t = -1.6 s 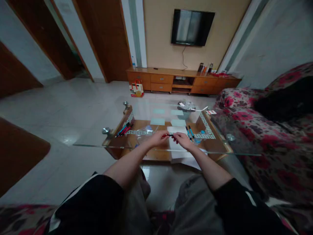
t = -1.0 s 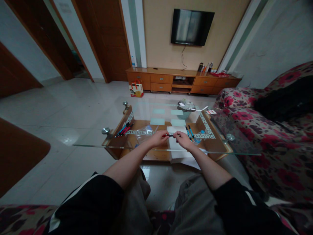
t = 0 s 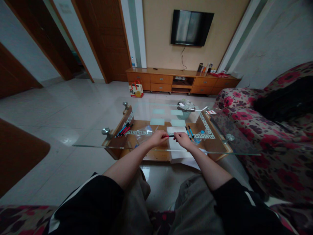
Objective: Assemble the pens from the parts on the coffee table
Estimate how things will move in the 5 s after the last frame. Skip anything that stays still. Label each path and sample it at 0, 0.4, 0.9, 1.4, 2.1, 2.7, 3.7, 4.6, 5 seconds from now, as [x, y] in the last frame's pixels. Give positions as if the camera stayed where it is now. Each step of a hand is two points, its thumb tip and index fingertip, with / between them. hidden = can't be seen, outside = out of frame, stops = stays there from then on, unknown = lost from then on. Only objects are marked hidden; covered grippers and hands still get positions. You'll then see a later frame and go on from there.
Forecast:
red pen with black cap: [170, 136] [171, 135] [173, 134] [174, 135] [185, 132] [192, 130] stops
blue pen barrel: hidden hidden hidden hidden hidden hidden hidden [126, 127] [139, 124]
black pen cap: hidden hidden hidden hidden hidden hidden hidden [131, 125] [143, 122]
left hand: [168, 138]/[167, 139] [168, 139]/[170, 138] [169, 145]/[173, 135] [170, 146]/[172, 139] [170, 144]/[172, 135] [169, 143]/[171, 137] [134, 128]/[133, 126] [127, 129]/[126, 128] [138, 126]/[139, 125]

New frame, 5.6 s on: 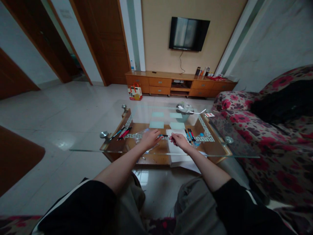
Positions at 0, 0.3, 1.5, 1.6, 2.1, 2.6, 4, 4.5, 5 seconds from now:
black pen cap: [169, 136] [168, 137] [168, 138] [168, 138] [167, 138] [167, 138] [169, 137] [178, 134] [176, 139]
right hand: [172, 133]/[170, 139] [170, 134]/[170, 141] [169, 136]/[169, 141] [169, 136]/[169, 141] [168, 139]/[169, 140] [169, 136]/[170, 140] [170, 138]/[170, 139] [179, 135]/[179, 134] [178, 140]/[176, 139]

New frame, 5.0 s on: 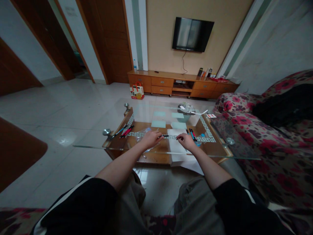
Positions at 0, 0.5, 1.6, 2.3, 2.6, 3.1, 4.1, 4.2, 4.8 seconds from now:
left hand: [163, 137]/[160, 138] [163, 137]/[160, 138] [165, 141]/[165, 140] [164, 141]/[164, 141] [163, 141]/[163, 140] [162, 139]/[167, 135] stops
right hand: [180, 139]/[177, 138] [178, 140]/[176, 138] [168, 140]/[169, 143] [169, 142]/[169, 140] [171, 139]/[169, 138] [173, 138]/[169, 134] [176, 134]/[174, 132] [177, 134]/[174, 132] [176, 138]/[174, 133]

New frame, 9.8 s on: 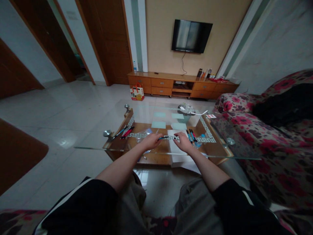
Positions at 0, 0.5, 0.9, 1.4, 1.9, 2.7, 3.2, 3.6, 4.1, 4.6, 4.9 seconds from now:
right hand: [175, 140]/[174, 136] [175, 140]/[174, 136] [175, 140]/[174, 136] [170, 141]/[168, 135] [168, 140]/[169, 142] [169, 140]/[170, 139] [170, 138]/[170, 140] [170, 139]/[170, 138] [170, 137]/[170, 139] [170, 139]/[169, 137] [170, 138]/[170, 139]

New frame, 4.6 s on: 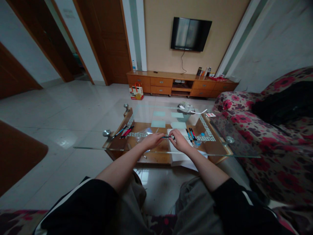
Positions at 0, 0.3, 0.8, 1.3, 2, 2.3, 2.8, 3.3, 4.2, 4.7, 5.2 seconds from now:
black pen grip section: [168, 136] [168, 137] [168, 137] [168, 136] [170, 133] [171, 132] [181, 134] [179, 138] stops
right hand: [170, 138]/[169, 136] [170, 137]/[170, 138] [170, 138]/[170, 136] [170, 137]/[170, 136] [173, 132]/[173, 133] [175, 131]/[175, 132] [183, 133]/[182, 131] [180, 138]/[178, 136] [180, 138]/[178, 136] [180, 140]/[178, 136] [175, 136]/[174, 133]

